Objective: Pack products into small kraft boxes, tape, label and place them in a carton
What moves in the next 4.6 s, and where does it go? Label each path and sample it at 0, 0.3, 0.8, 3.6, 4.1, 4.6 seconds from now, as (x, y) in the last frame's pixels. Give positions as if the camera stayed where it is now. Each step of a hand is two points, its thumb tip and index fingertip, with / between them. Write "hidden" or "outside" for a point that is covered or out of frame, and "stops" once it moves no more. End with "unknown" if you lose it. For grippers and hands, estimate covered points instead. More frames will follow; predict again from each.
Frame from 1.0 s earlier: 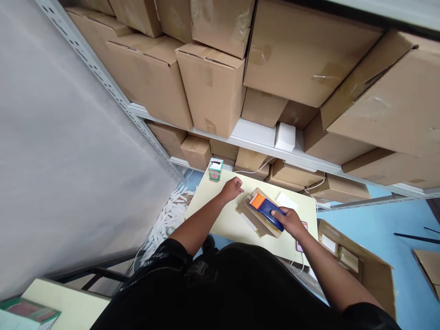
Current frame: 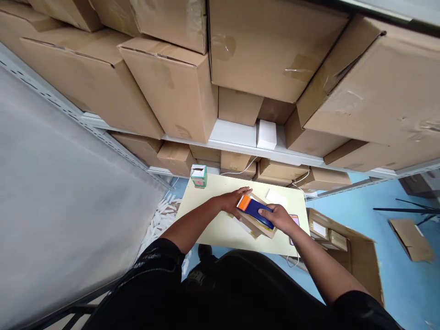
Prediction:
small kraft box: (252, 216) (250, 217) (250, 218) (238, 216) (240, 214) (235, 221)
blue and orange tape dispenser: (256, 211) (258, 213) (268, 217) (278, 230) stops
left hand: (239, 221)/(251, 189) (239, 224)/(248, 193) (235, 230)/(239, 197) (220, 224)/(216, 223) (214, 213)/(217, 215) (213, 227)/(214, 226)
right hand: (258, 212)/(262, 217) (260, 213)/(265, 218) (268, 217)/(276, 221) (258, 231)/(258, 225) (273, 218)/(262, 217) (261, 227)/(259, 225)

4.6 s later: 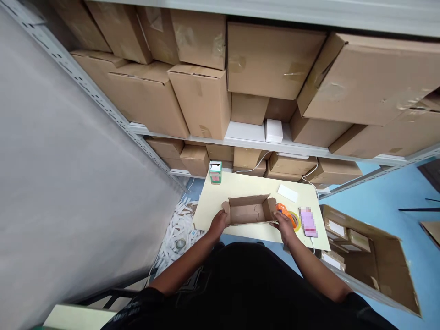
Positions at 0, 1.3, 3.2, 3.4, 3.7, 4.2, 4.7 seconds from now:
small kraft box: (249, 210) outside hidden outside outside outside outside
left hand: (230, 211)/(230, 212) outside unknown

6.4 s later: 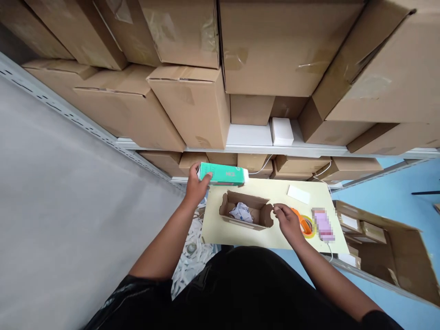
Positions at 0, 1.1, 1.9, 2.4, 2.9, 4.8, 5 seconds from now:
small kraft box: (246, 211) (243, 217) (246, 239) outside hidden outside (217, 325)
green product box: hidden (242, 216) (246, 238) outside hidden outside outside
crumpled white paper: hidden hidden hidden hidden hidden outside (225, 311)
right hand: (275, 207)/(272, 206) (265, 220)/(271, 215) (266, 225)/(260, 215) (215, 317)/(204, 290) unknown

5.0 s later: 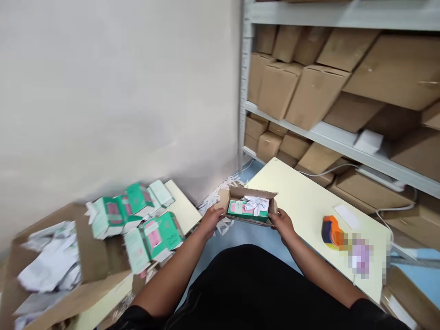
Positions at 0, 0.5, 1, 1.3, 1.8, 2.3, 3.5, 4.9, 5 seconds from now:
small kraft box: (248, 205) (291, 194) (293, 189) (293, 188) (296, 186) (294, 190) stops
blue and orange tape dispenser: (333, 233) (333, 233) (333, 233) (333, 233) (333, 233) (333, 233) (318, 200) (296, 184) (298, 183)
green product box: (245, 209) (290, 192) (290, 186) (290, 185) (297, 183) hidden hidden hidden hidden
crumpled white paper: (256, 204) (300, 192) (299, 186) (299, 185) (302, 182) hidden hidden hidden hidden
left hand: (225, 206)/(225, 201) (278, 181)/(276, 180) (277, 180)/(275, 177) (276, 175)/(276, 174) (283, 176)/(283, 181) (288, 177)/(291, 175) (285, 181)/(288, 183) (284, 172)/(282, 178) (284, 172)/(281, 177)
right hand: (269, 213)/(270, 209) (313, 205)/(316, 211) (318, 198)/(315, 204) (324, 210)/(320, 214) (309, 209)/(308, 198) (306, 199)/(313, 200) (327, 189)/(325, 198) (299, 178)/(297, 182) (300, 176)/(300, 181)

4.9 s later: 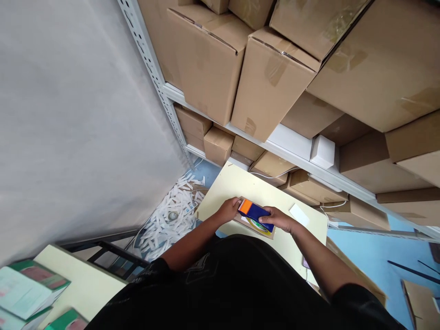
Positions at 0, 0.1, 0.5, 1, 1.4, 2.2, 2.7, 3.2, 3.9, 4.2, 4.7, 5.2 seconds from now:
blue and orange tape dispenser: (256, 215) (258, 214) (259, 212) (260, 214) (261, 214) (289, 227) (290, 235) (287, 252) (288, 237) stops
left hand: (242, 201)/(240, 208) (242, 200)/(239, 206) (234, 197)/(232, 203) (233, 201)/(232, 205) (234, 211)/(241, 194) (244, 225)/(247, 198) (242, 225)/(247, 197) (242, 225)/(247, 198) (244, 223)/(244, 195) (239, 224)/(236, 198) (242, 211)/(239, 207) (237, 208)/(236, 208)
right hand: (259, 220)/(257, 216) (261, 217)/(261, 216) (262, 214)/(262, 214) (264, 219)/(267, 217) (264, 219)/(264, 217) (293, 233)/(294, 233) (293, 240)/(293, 239) (288, 239)/(286, 245) (287, 241)/(290, 244) (280, 243)/(286, 234) (273, 226)/(269, 223) (273, 225)/(268, 224)

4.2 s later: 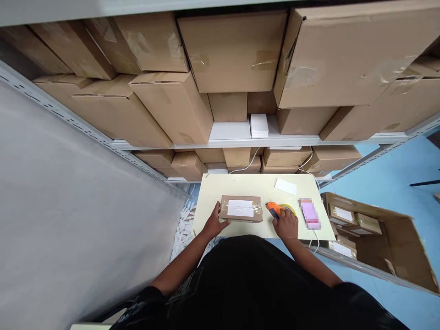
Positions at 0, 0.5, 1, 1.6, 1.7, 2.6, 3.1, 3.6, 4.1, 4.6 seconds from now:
small kraft box: (241, 209) (240, 213) (240, 210) (242, 210) (242, 210) (242, 210) (244, 215) (241, 209) (246, 193) (247, 197)
blue and orange tape dispenser: (280, 212) (281, 213) (281, 213) (279, 209) (280, 211) (278, 229) (261, 247) (262, 244) (268, 210) (269, 206)
left hand: (229, 221)/(218, 200) (225, 208)/(224, 207) (221, 208)/(223, 209) (252, 201)/(255, 200) (265, 198)/(266, 195) (272, 199)/(268, 201) (262, 213)/(263, 211) (232, 226)/(247, 209) (252, 207)/(248, 193) (262, 188)/(255, 185)
right hand: (276, 219)/(278, 209) (257, 207)/(256, 207) (259, 206)/(258, 208) (277, 214)/(280, 213) (280, 216)/(280, 214) (283, 223)/(278, 231) (269, 235)/(260, 238) (268, 233)/(259, 236) (274, 202)/(266, 206) (274, 199)/(265, 201)

